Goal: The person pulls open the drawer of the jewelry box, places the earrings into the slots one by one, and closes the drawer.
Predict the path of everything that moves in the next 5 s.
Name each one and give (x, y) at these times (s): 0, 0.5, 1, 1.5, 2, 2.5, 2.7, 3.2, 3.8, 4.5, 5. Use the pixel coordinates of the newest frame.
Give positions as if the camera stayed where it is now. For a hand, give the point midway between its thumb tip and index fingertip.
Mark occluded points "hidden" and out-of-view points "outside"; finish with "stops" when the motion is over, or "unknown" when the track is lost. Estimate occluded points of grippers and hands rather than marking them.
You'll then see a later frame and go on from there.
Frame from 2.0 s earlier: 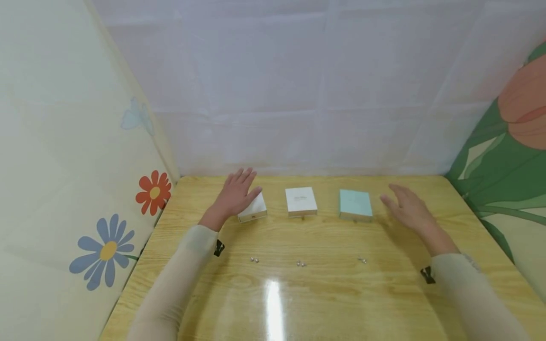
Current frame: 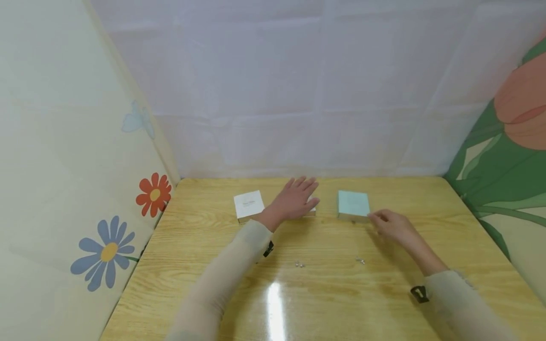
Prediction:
left hand: (323, 191) (335, 194) (347, 201) (352, 202) stops
right hand: (378, 215) (373, 222) (363, 228) (358, 228) (357, 226) (356, 225) (356, 226) (356, 226) (356, 229) (357, 233) (357, 234)

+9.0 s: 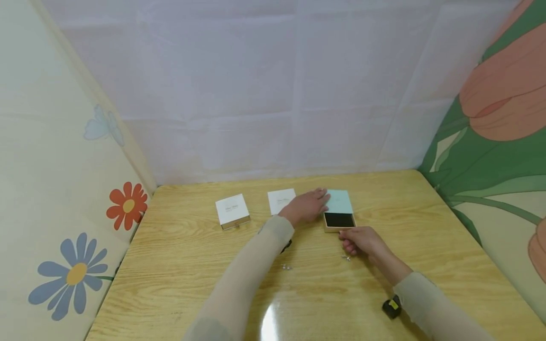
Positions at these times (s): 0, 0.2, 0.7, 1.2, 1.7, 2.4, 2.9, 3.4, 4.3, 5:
right hand: (345, 239) (345, 240) (345, 241) (345, 242) (346, 243) (345, 242) (345, 243) (346, 241) (349, 245) (352, 255)

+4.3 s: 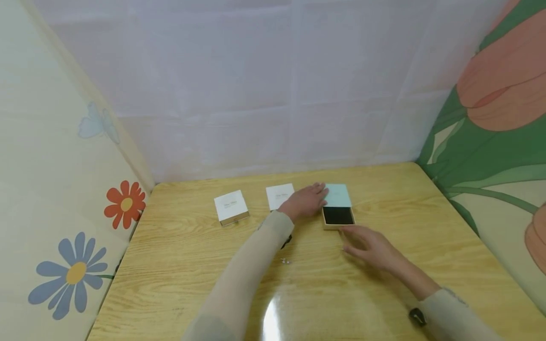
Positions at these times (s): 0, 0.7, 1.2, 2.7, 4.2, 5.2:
small silver stud earring: (343, 250) (343, 250) (343, 250) (342, 249) (343, 238) (343, 227)
right hand: (348, 239) (350, 249) (349, 252) (348, 253) (349, 240) (349, 229)

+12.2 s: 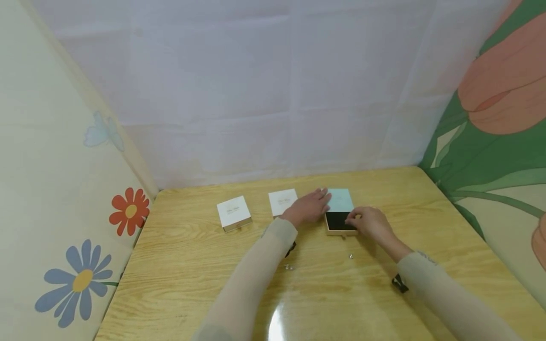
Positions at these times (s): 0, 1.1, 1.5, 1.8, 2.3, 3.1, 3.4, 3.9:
right hand: (352, 222) (355, 223) (354, 223) (355, 223) (354, 223) (357, 232) (357, 237) (356, 245)

